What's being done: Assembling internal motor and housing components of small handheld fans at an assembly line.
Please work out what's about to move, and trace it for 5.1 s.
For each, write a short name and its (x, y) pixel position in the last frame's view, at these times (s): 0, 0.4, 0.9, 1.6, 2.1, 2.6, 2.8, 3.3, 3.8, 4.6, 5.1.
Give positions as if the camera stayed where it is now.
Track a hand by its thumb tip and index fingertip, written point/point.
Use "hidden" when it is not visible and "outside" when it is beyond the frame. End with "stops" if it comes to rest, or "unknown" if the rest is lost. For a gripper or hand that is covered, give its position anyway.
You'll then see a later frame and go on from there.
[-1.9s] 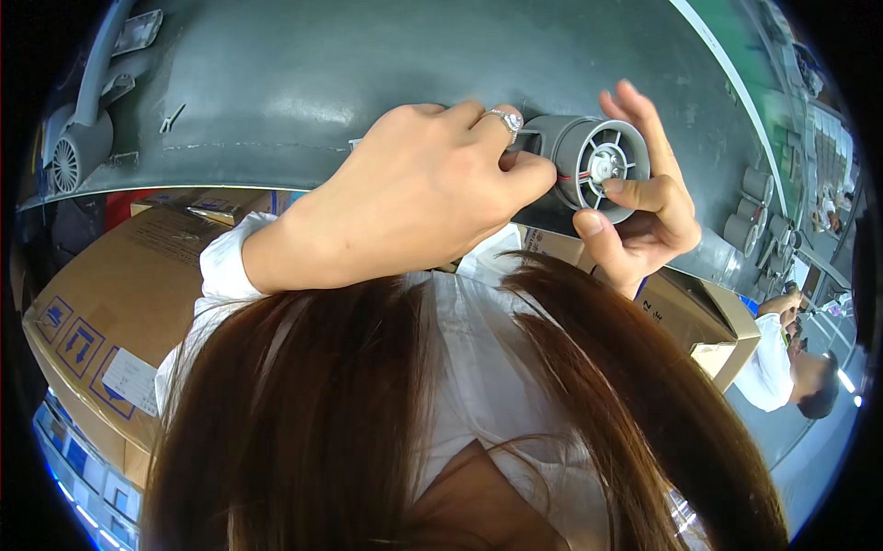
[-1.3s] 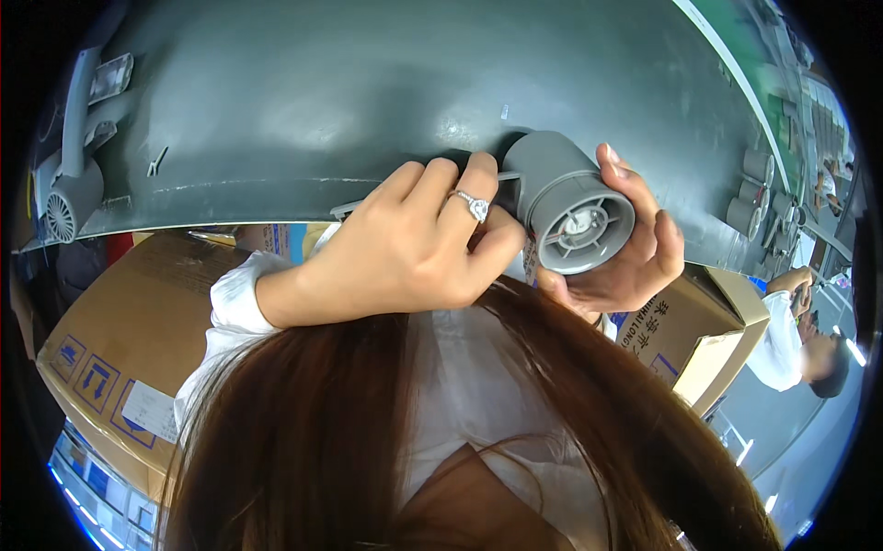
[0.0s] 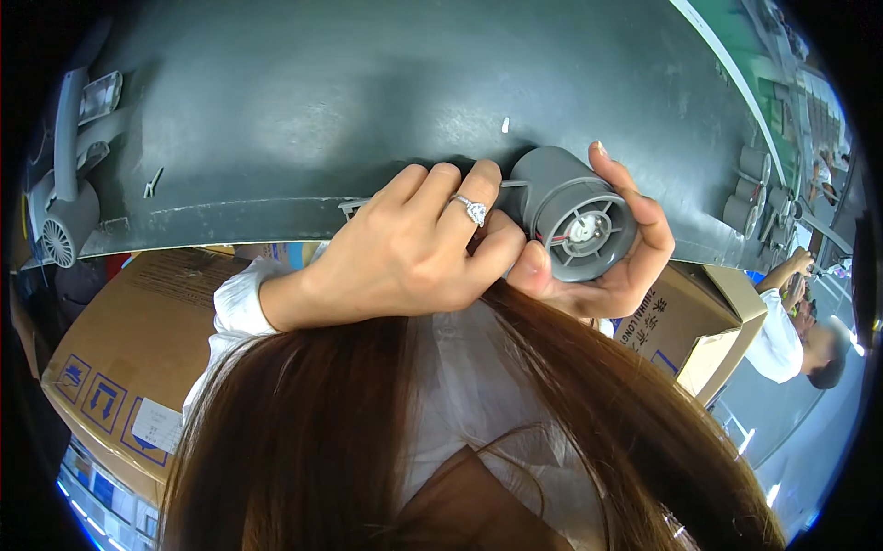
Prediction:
gray fan housing with handle: (517, 200) (519, 200) (491, 169) (492, 172) (546, 194) hidden hidden hidden hidden hidden hidden
round gray motor insert with wire: (584, 226) (580, 226) (551, 170) (561, 179) (574, 187) hidden hidden hidden hidden hidden hidden
gray fan housing with handle: hidden hidden hidden hidden hidden hidden hidden hidden hidden (401, 52) (522, 75)
round gray motor insert with wire: (741, 214) (741, 214) (741, 214) (741, 214) (741, 214) (741, 214) (741, 214) (741, 214) (741, 214) (701, 231) (684, 145)
left hand: (473, 229)/(469, 218) (469, 234)/(464, 221) (434, 225)/(449, 210) (414, 213)/(438, 207) (409, 188)/(414, 180) unknown
right hand: (512, 263)/(632, 190) (491, 254)/(628, 189) (510, 197)/(564, 97) (514, 178)/(552, 115) (498, 189)/(561, 118) (529, 154)/(550, 110) (535, 159)/(555, 115) (540, 166)/(554, 127) (637, 159)/(657, 132) (733, 196)/(758, 199) (656, 147)/(695, 122)

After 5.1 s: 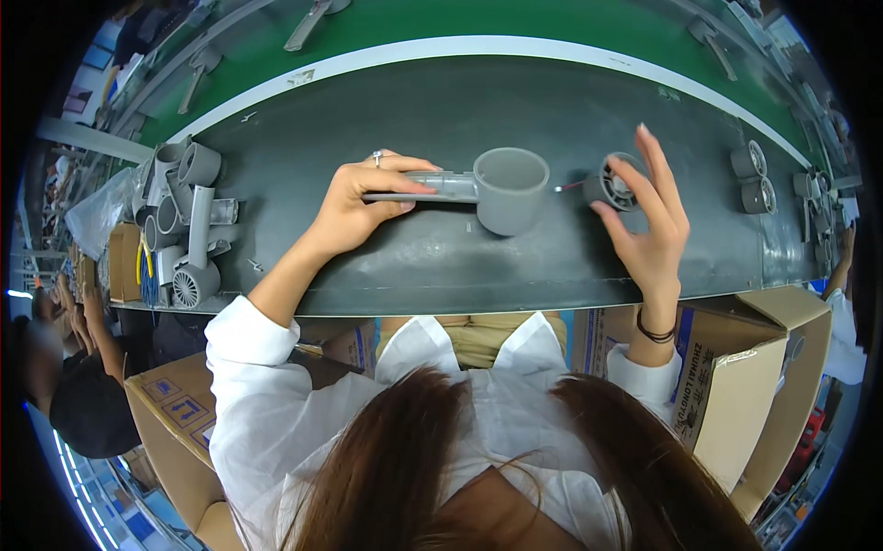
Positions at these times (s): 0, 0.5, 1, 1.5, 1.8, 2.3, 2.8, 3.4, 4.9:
gray fan housing with handle: (472, 189) (476, 206) (476, 219) (477, 215) (477, 215) (477, 215) (477, 215) (481, 223) (483, 232)
round gray motor insert with wire: (615, 183) (577, 181) (610, 217) (561, 249) (557, 261) (542, 259) (545, 267) (589, 226) (523, 216)
left hand: (409, 211)/(426, 196) (439, 237)/(457, 205) (448, 253)/(470, 218) (477, 270)/(472, 251) (474, 282)/(470, 291) (453, 277)/(447, 298) (461, 262)/(465, 266) (451, 252)/(448, 206) (469, 248)/(469, 238)
right hand: (609, 198)/(617, 158) (550, 188)/(579, 142) (575, 214)/(609, 151) (527, 267)/(554, 171) (506, 310)/(591, 220) (496, 299)/(548, 258) (488, 293)/(521, 266) (559, 235)/(570, 226) (520, 260)/(539, 231)

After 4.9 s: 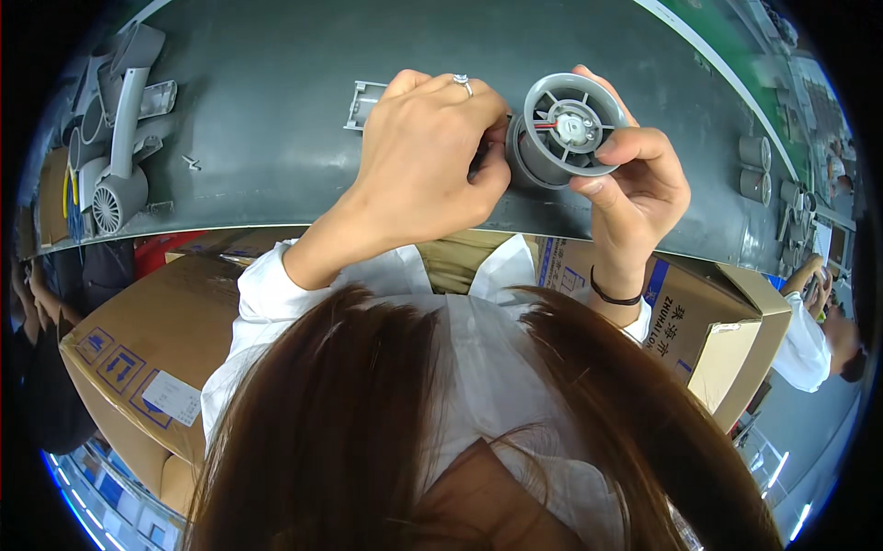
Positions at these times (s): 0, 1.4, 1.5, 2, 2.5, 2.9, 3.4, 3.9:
gray fan housing with handle: (508, 135) (491, 136) (491, 135) (487, 173) (479, 182) (473, 170) stops
round gray motor insert with wire: (571, 127) (553, 136) (550, 136) (545, 188) (535, 204) (526, 171) stops
left hand: (486, 150)/(489, 138) (469, 129)/(457, 121) (468, 131)/(461, 121) (453, 173)/(456, 152) (445, 186)/(441, 174) (424, 173)/(417, 162) (408, 184)/(419, 165) (403, 182)/(422, 170)
right hand: (566, 178)/(598, 150) (518, 196)/(561, 137) (513, 200)/(568, 123) (484, 205)/(534, 124) (466, 253)/(598, 156) (476, 196)/(538, 96) (484, 191)/(513, 108) (487, 184)/(521, 111)

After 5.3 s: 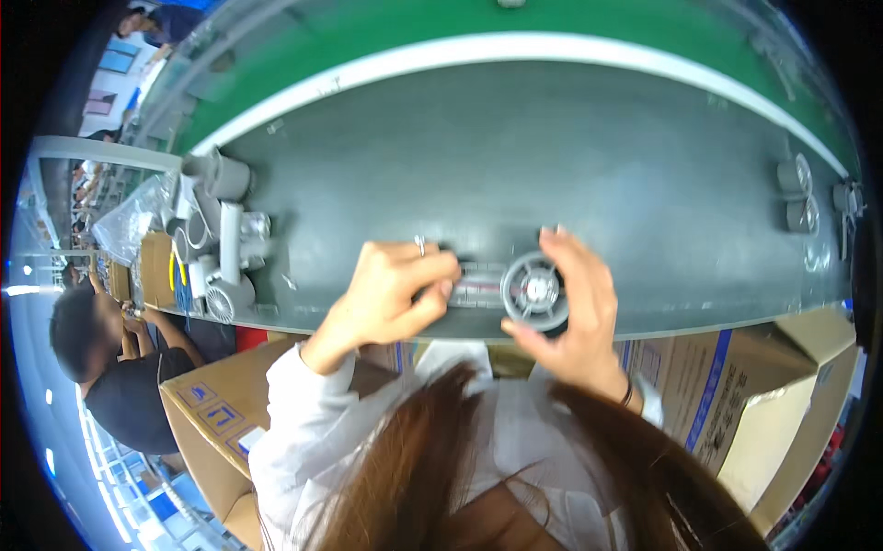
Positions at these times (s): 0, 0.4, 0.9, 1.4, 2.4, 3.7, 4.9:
gray fan housing with handle: (497, 287) (349, 49) (288, 20) (288, 20) (288, 20) hidden hidden
round gray motor insert with wire: (537, 289) (361, 28) (267, 27) (267, 27) (267, 27) hidden hidden
gray fan housing with handle: (229, 278) (229, 278) (229, 278) (229, 278) (229, 278) (379, 188) (510, 251)
round gray motor insert with wire: (802, 215) (802, 215) (802, 215) (801, 215) hidden (654, 178) (625, 266)
round gray motor insert with wire: (793, 175) (793, 175) (793, 175) (793, 175) (656, 144) (597, 156) (597, 156)
left hand: (440, 286)/(439, 282) (318, 60)/(318, 65) (323, 50)/(290, 40) (427, 160)/(417, 111) (414, 193)/(399, 160) (299, 183)/(296, 173) (429, 228)/(424, 219)
right hand: (512, 314)/(544, 239) (541, 291)/(555, 248) (552, 286)/(560, 249) (773, 200)/(817, 200) (657, 167)/(679, 111) (632, 211)/(650, 118) (591, 290)/(617, 238)

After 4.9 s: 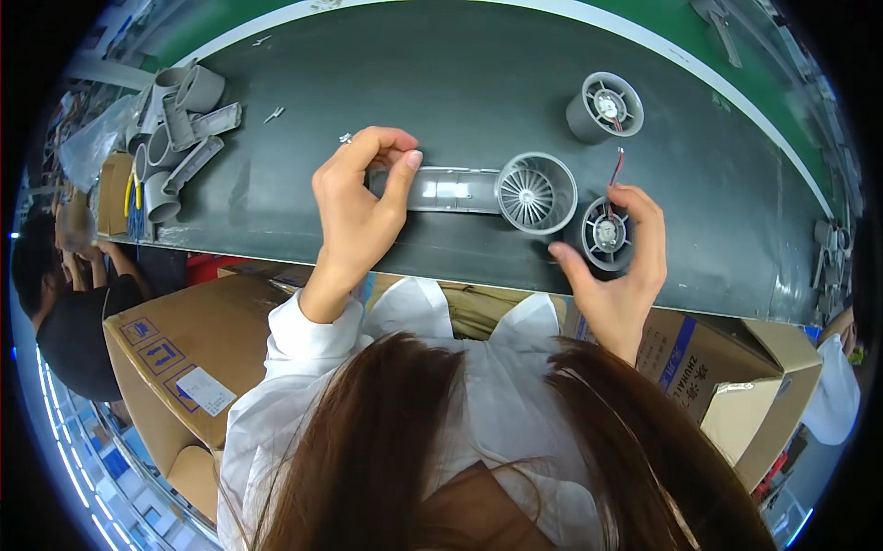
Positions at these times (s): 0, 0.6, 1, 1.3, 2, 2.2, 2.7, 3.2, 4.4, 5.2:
gray fan housing with handle: (494, 191) (487, 196) (487, 196) (487, 196) (487, 196) (487, 196) (487, 196) (487, 196) (520, 202) (519, 200)
round gray motor insert with wire: (608, 233) (621, 262) (613, 277) (598, 275) (577, 276) (576, 281) (579, 288) (553, 284) (541, 195) (533, 177)
left hand: (412, 153)/(408, 142) (526, 252)/(541, 225) (528, 280)/(519, 268) (506, 280)/(506, 282) (491, 265)/(501, 273) (487, 266)/(500, 278) (489, 277)/(496, 299) (483, 257)/(480, 269) (509, 223)/(509, 201) (501, 213)/(500, 198)
right hand: (574, 247)/(612, 196) (597, 277)/(635, 232) (568, 305)/(640, 252) (544, 310)/(612, 258) (523, 313)/(589, 278) (524, 316)/(587, 289) (539, 304)/(593, 278) (544, 296)/(527, 280) (563, 223)/(541, 189) (531, 219)/(566, 180)

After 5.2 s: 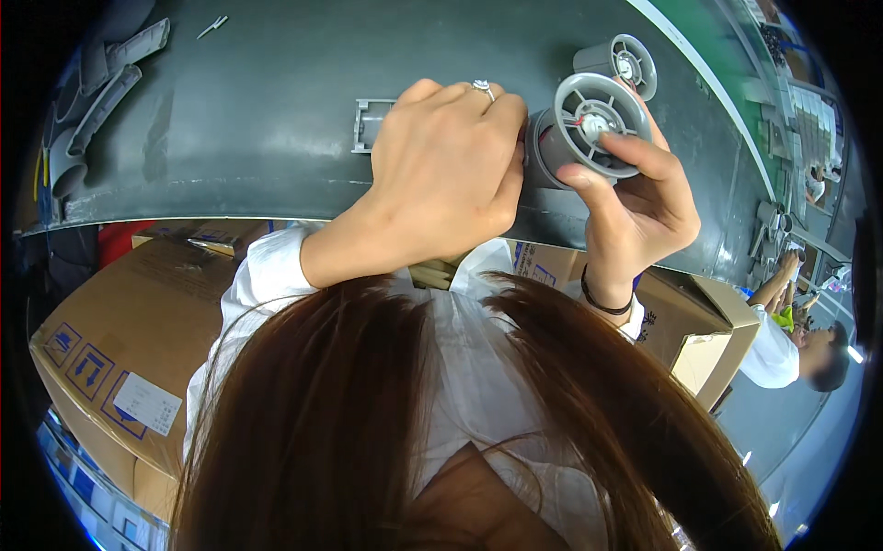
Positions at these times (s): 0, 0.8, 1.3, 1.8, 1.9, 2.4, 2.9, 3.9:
gray fan housing with handle: (524, 142) (514, 140) (502, 145) (505, 152) (503, 157) (500, 164) (498, 167) (488, 173)
round gray motor insert with wire: (595, 128) (580, 143) (565, 153) (564, 160) (564, 167) (562, 170) (558, 171) (542, 177)
left hand: (504, 154)/(507, 138) (498, 147)/(484, 140) (471, 145)/(486, 130) (478, 166)/(477, 146) (465, 162)/(478, 145) (450, 170)/(462, 157) (437, 178)/(457, 162) (412, 186)/(435, 177)
right hand: (552, 167)/(598, 134) (563, 186)/(594, 165) (575, 193)/(577, 173) (520, 173)/(575, 158) (525, 171)/(580, 133) (533, 176)/(566, 116) (524, 180)/(563, 117) (502, 196)/(539, 131)

